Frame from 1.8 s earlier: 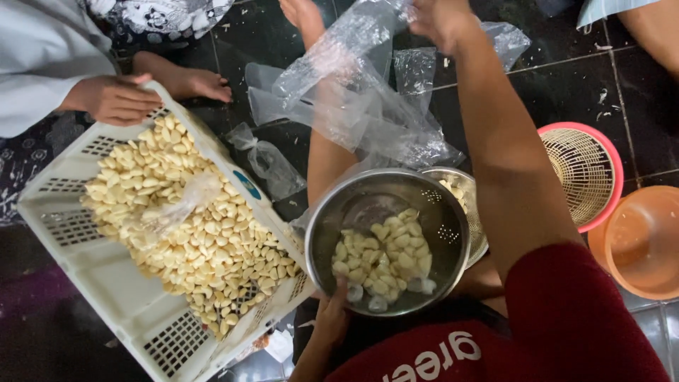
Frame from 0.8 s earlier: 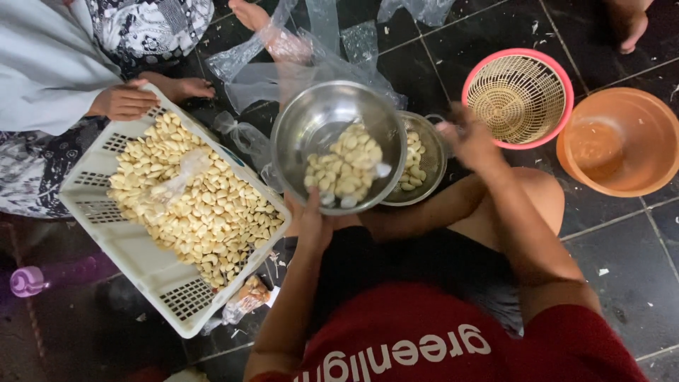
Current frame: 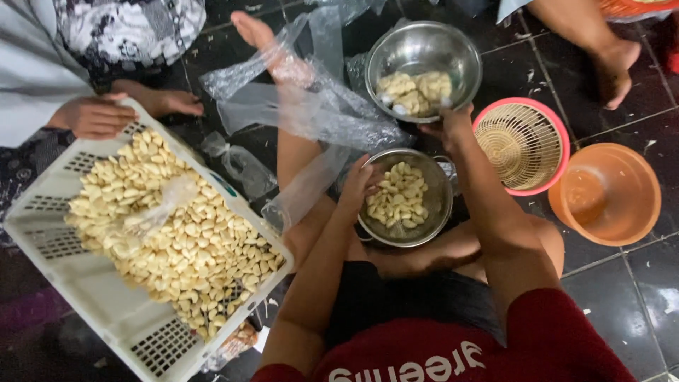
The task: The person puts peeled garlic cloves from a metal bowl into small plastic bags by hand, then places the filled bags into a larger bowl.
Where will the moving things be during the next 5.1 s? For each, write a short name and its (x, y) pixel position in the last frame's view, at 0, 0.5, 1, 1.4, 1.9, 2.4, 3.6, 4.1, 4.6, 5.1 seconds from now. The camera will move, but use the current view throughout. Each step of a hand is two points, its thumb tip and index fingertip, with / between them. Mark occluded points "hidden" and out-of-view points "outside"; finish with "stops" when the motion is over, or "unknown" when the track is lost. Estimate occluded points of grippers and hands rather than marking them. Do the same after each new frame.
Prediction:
large steel bowl: (423, 71) (406, 85) stops
small plastic bag of garlic: hidden hidden (388, 93) (387, 117) (389, 192) (378, 195) (405, 212) (405, 217) (397, 239) (401, 258)
left hand: (368, 165)/(364, 156) (374, 169)/(372, 161) (372, 166)/(371, 158) (361, 161)/(364, 155) (373, 186)/(376, 172) (368, 188)/(369, 177) (379, 208)/(387, 199) (382, 208)/(393, 213) (380, 209)/(384, 205) (363, 201)/(373, 191)
right hand: (440, 108)/(465, 101) (422, 114)/(433, 90) (374, 103)/(377, 100) (411, 116)/(410, 120) (417, 192)/(420, 179) (452, 179)/(462, 173) (435, 212)/(428, 184) (448, 202)/(399, 191) (407, 225)/(394, 222) (419, 257)/(397, 251)

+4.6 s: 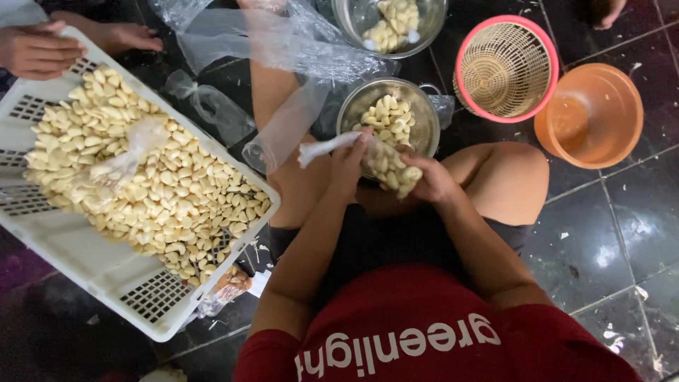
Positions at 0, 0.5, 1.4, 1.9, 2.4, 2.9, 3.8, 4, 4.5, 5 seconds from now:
small plastic bag of garlic: (387, 164) (392, 184) (412, 155) (411, 144) (417, 140) (394, 133) (389, 137) (392, 143) (398, 141) (402, 141)
left hand: (369, 134)/(373, 131) (351, 128)/(360, 119) (363, 134)/(369, 132) (375, 141)/(375, 133) (382, 142)/(389, 146) (406, 160)/(446, 179) (420, 157)/(426, 146) (413, 167)/(416, 147) (396, 139)/(410, 143) (399, 139)/(409, 143)
right hand: (398, 148)/(384, 148) (411, 178)/(388, 176) (420, 151)/(401, 143) (428, 164)/(425, 136) (435, 154)/(432, 123) (413, 157)/(417, 121) (402, 175)/(401, 126) (402, 176)/(394, 125) outside outside

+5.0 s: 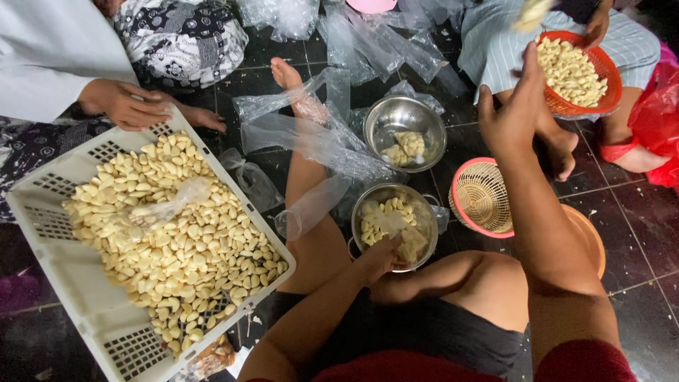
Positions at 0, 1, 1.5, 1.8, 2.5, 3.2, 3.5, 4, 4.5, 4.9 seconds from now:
small plastic bag of garlic: (404, 236) (397, 232) (403, 234) (403, 213) (396, 201) (418, 207) (417, 207) (417, 202) stops
left hand: (403, 233)/(410, 239) (405, 221)/(413, 234) (400, 221)/(415, 232) (383, 218)/(399, 230) (360, 205)/(377, 214) (373, 214)/(381, 220) (374, 212)/(379, 218) (367, 207)/(385, 214) (365, 209)/(380, 215) (366, 211)/(377, 219)
right hand: (491, 84)/(543, 46) (397, 252)/(396, 218) (399, 244)/(398, 219) (408, 225)/(413, 196) (411, 216)/(415, 189) (427, 222)/(429, 200) (427, 223)/(428, 202) (422, 222)/(423, 199) (426, 219)/(431, 192) (425, 214)/(434, 183)

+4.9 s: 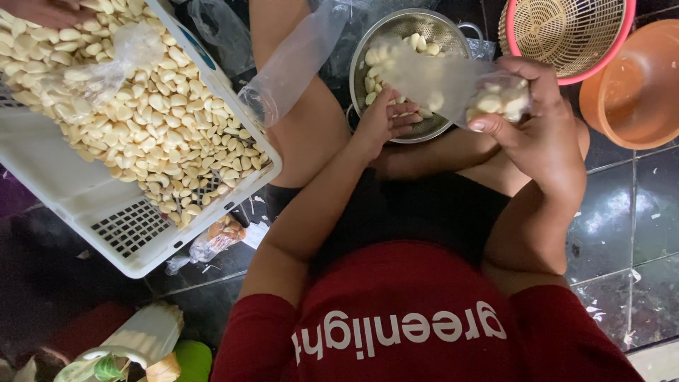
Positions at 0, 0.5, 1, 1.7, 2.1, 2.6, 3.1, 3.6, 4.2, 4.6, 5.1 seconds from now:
small plastic bag of garlic: (472, 90) (480, 88) (478, 103) (477, 95) (476, 89) (477, 81) (465, 85) (476, 65) (464, 64) (478, 63) outside
left hand: (388, 85)/(401, 96) (390, 86)/(402, 94) (389, 87)/(406, 94) (394, 86)/(405, 92) (396, 87)/(407, 92) (396, 86)/(407, 91) (395, 87)/(407, 91) (397, 86)/(410, 92) (397, 91)/(413, 95) (393, 80)/(415, 91) (402, 82)/(420, 94)
right hand: (474, 121)/(507, 65) (502, 103)/(521, 67) (491, 103)/(507, 84) (492, 103)/(508, 87) (488, 96)/(501, 78) (500, 88)/(510, 65) (513, 70)/(509, 73) (577, 59)/(558, 50) (538, 29)/(542, 21) (564, 39)/(552, 32) outside

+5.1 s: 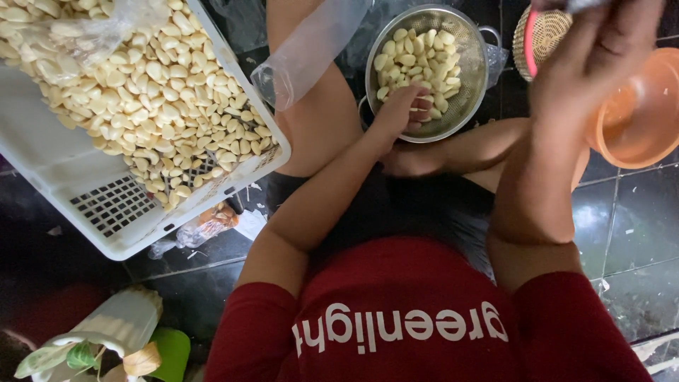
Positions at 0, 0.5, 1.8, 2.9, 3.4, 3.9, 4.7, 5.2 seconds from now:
small plastic bag of garlic: (581, 5) outside hidden hidden hidden hidden hidden hidden
small plastic bag of garlic: hidden hidden (445, 46) (439, 77) (443, 113) (448, 114) (490, 113) (496, 104)
left hand: (416, 81)/(431, 95) (427, 85)/(432, 93) (399, 55)/(430, 52) (415, 75)/(433, 61) (437, 96)/(437, 83) (427, 86)/(422, 89) (384, 69)/(386, 68) (401, 83)/(403, 80)
right hand: outside/(594, 13) outside (488, 21)/(496, 11) (553, 51)/(576, 31) (436, 134)/(458, 84) (449, 110)/(441, 94) (515, 131)/(528, 101) (484, 121)/(511, 86)

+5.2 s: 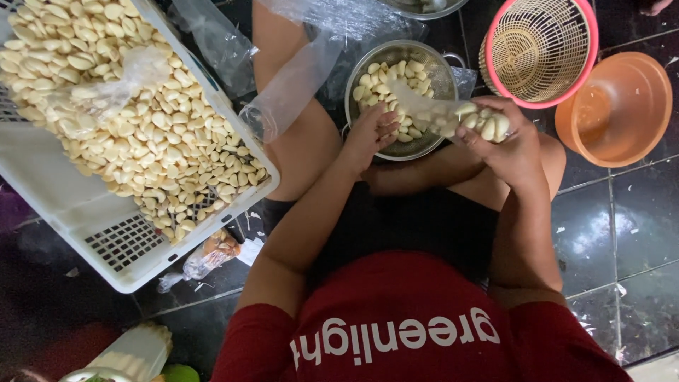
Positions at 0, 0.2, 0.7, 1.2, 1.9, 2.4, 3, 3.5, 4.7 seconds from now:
small plastic bag of garlic: (462, 118) (461, 117) (470, 121) (471, 118) (463, 114) (480, 119) (457, 118) (450, 112) (462, 96)
left hand: (379, 109)/(383, 106) (384, 111)/(389, 107) (384, 108)/(389, 106) (387, 110)/(389, 107) (381, 106)/(389, 106) (384, 108)/(386, 104) (386, 108)/(391, 105) (386, 110)/(391, 107) (390, 108)/(395, 114)
right hand: (453, 134)/(472, 101) (452, 132)/(469, 99) (465, 133)/(485, 100) (468, 124)/(486, 98) (467, 117)/(490, 101) (483, 116)/(515, 95) (490, 94)/(491, 98) (498, 90)/(486, 94) (505, 61)/(506, 55)

